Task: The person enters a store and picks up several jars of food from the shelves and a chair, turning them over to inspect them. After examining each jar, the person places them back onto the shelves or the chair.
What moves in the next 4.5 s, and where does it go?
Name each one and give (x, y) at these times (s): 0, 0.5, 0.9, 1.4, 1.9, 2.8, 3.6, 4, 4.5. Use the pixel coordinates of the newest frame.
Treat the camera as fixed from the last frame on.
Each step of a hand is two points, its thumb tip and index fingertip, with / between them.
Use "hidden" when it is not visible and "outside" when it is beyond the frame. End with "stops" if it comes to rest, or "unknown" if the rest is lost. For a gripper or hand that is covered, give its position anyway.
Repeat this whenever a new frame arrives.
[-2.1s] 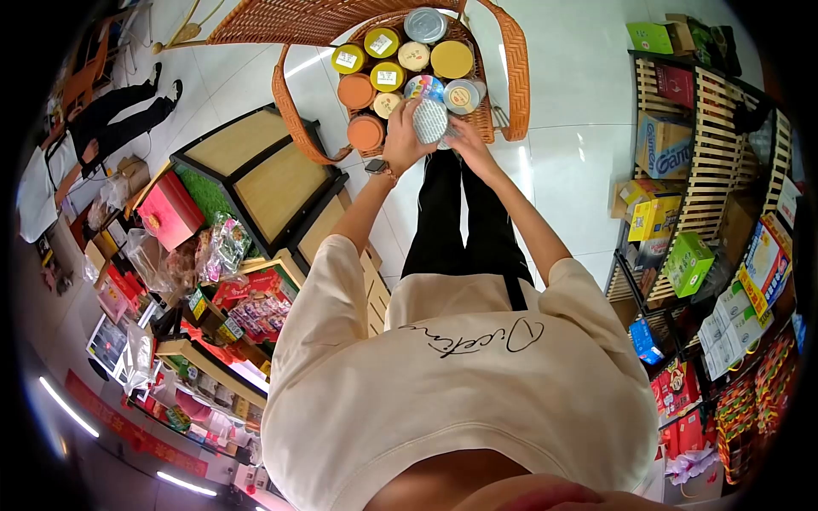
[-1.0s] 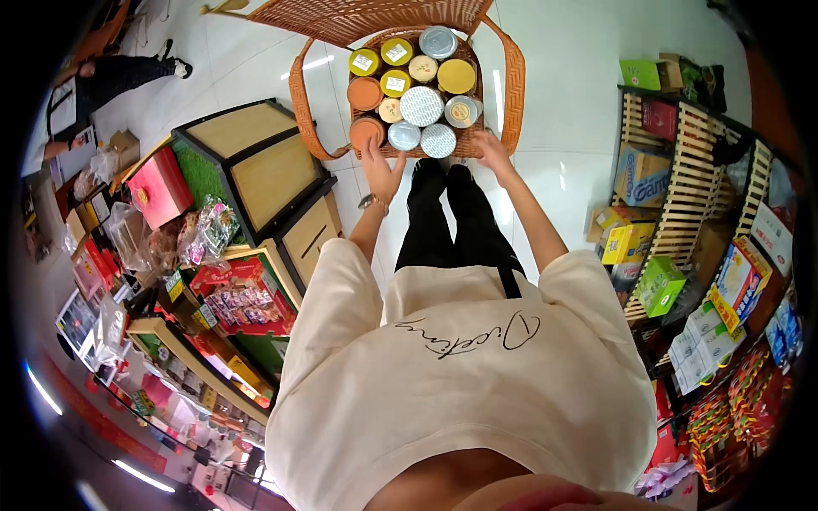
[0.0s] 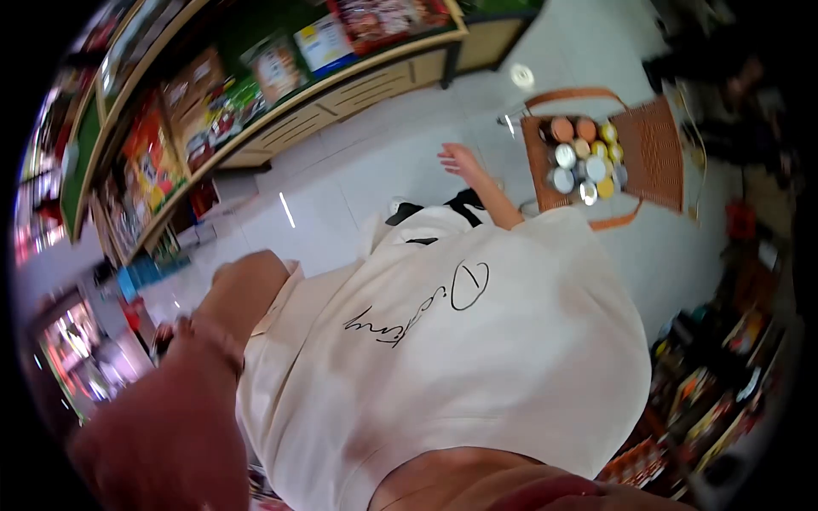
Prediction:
right hand: (446, 145)/(443, 146) (340, 173)/(343, 173) (316, 141)/(320, 143) (288, 96)/(292, 99) (349, 106)/(355, 110) (392, 235)/(393, 234) (526, 215)/(519, 214) (593, 191)/(587, 189) (593, 188)/(607, 185)

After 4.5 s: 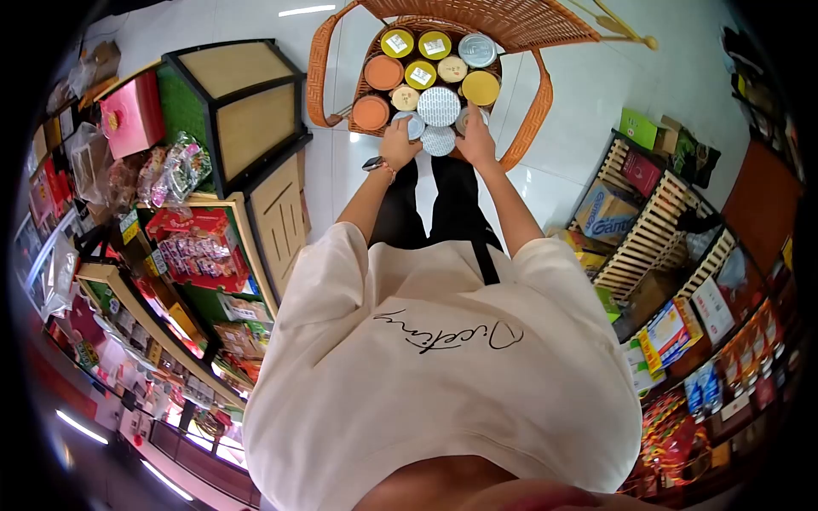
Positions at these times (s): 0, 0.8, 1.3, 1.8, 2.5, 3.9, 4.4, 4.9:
wide clear snack jar with patterned silver lid: (438, 106) (416, 149) (335, 342) (376, 420) (327, 433) (228, 436) (221, 428) (214, 421)
left hand: (421, 142)/(411, 115) (409, 180)/(378, 145) (348, 386)/(325, 372) (385, 441)/(381, 437) (337, 450)/(333, 445) (228, 442)/(219, 446) unknown
right hand: (458, 136)/(469, 103) (426, 173)/(418, 126) (354, 375)/(324, 348) (386, 436)/(363, 428) (319, 444)/(319, 437) (217, 446)/(214, 440) unknown

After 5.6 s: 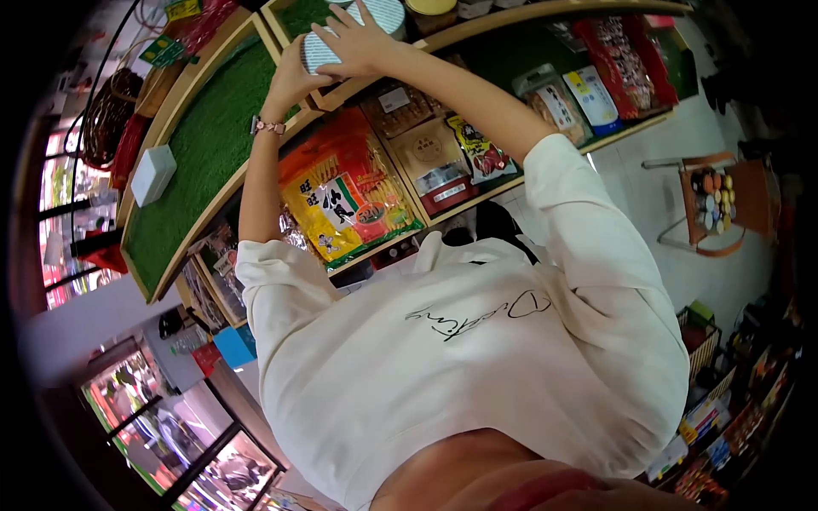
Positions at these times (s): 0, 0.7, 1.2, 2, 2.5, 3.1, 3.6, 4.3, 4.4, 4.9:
clear dried plum jar with patterned silver lid: hidden (705, 221) (705, 221) (705, 221) (705, 221) (705, 221) (705, 225) (784, 219) (787, 222) (767, 272)
left hand: (334, 76)/(305, 34) (533, 238)/(528, 237) (647, 241)/(645, 238) (691, 185)/(686, 183) (713, 216)/(709, 213) (708, 223)/(701, 220) (708, 224)/(701, 215) (782, 214)/(779, 198) (787, 218)/(785, 201) (764, 268)/(755, 248)
right hand: (322, 65)/(319, 23) (578, 368)/(572, 369) (625, 334)/(620, 331) (704, 265)/(699, 264) (707, 257)/(703, 257) (710, 228)/(711, 229) (709, 235)/(710, 233) (791, 236)/(796, 240) unknown

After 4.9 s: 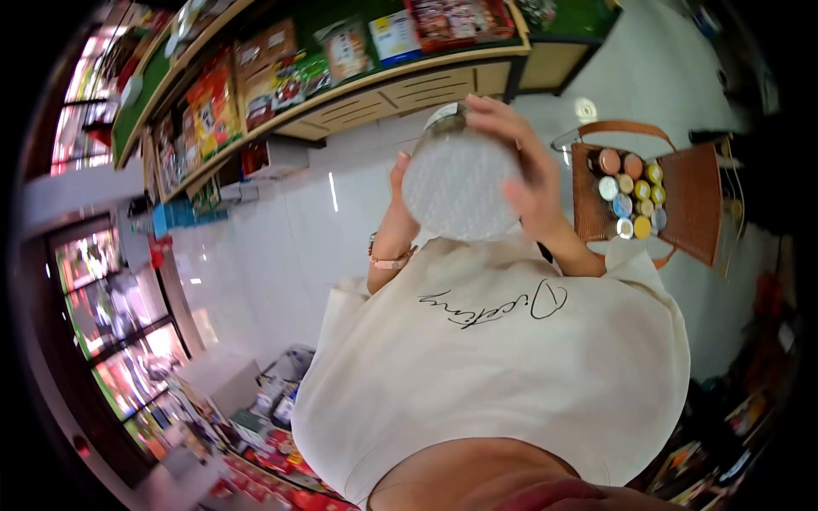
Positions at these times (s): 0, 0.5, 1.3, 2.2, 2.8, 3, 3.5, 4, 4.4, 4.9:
clear dried plum jar with patterned silver lid: (463, 176) (299, 180) (185, 184) (146, 156) (126, 111) (129, 102) (139, 100) stops
left hand: (404, 148)/(443, 131) (260, 192)/(265, 157) (164, 201)/(173, 190) (147, 163)/(141, 155) (130, 117)/(121, 112) (136, 106)/(126, 99) (143, 105)/(136, 98) (163, 123)/(153, 118) (236, 201)/(243, 192) (279, 183)/(283, 175)
right hand: (499, 189)/(477, 120) (293, 124)/(288, 163) (171, 158)/(180, 180) (141, 152)/(150, 140) (127, 112)/(126, 99) (126, 100)/(128, 91) (143, 95)/(146, 87) (283, 210)/(291, 212) (278, 269)/(282, 268) (317, 278)/(323, 278)

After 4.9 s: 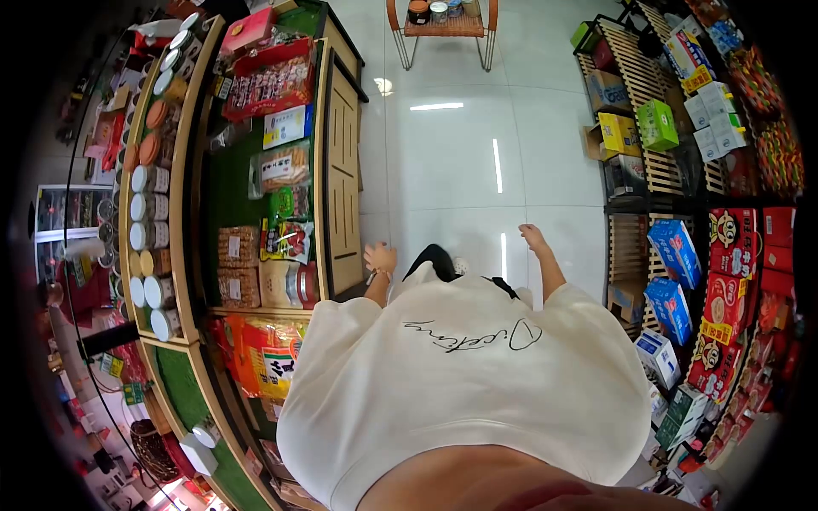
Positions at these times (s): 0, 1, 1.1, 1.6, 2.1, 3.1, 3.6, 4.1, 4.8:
tall jar of beige powder with metal lid: hidden (469, 3) (469, 3) (469, 3) (469, 3) outside outside outside (535, 139)
left hand: (393, 249)/(384, 245) (403, 60)/(403, 67) (404, 65)/(403, 74) (414, 39)/(411, 48) outside outside outside outside (556, 124)/(520, 150)
right hand: (516, 228)/(518, 228) (492, 70)/(500, 78) (499, 76)/(507, 86) (511, 40)/(516, 49) outside outside outside outside (552, 110)/(519, 123)

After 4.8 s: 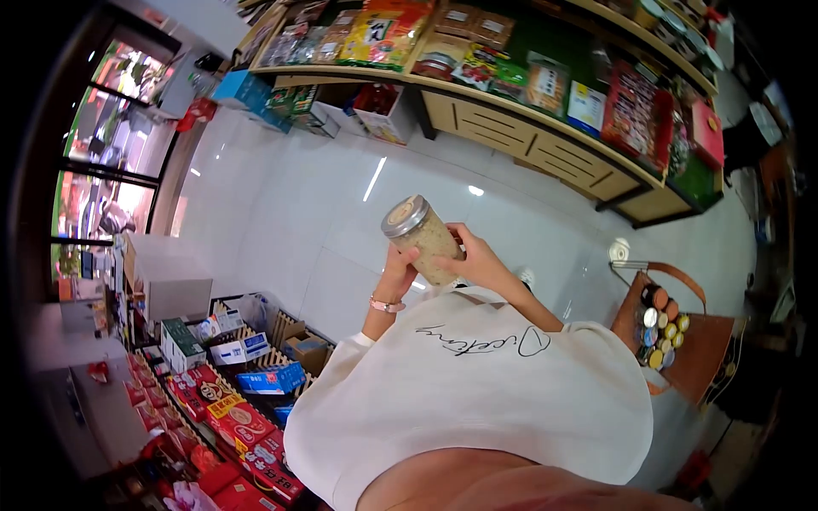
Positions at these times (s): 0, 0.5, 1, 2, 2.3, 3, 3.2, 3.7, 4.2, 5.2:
tall jar of beige powder with metal lid: (423, 240) (386, 176) (342, 81) (290, 18) outside outside outside outside stops
left hand: (416, 250)/(420, 221) (376, 172)/(375, 162) (320, 76)/(327, 72) (280, 12)/(289, 6) outside outside outside outside (322, 89)/(325, 89) (424, 143)/(426, 144)
right hand: (436, 262)/(442, 230) (382, 190)/(391, 165) (343, 77)/(340, 79) (286, 18)/(296, 18) outside outside outside outside (411, 165)/(417, 167) (368, 260)/(369, 263)

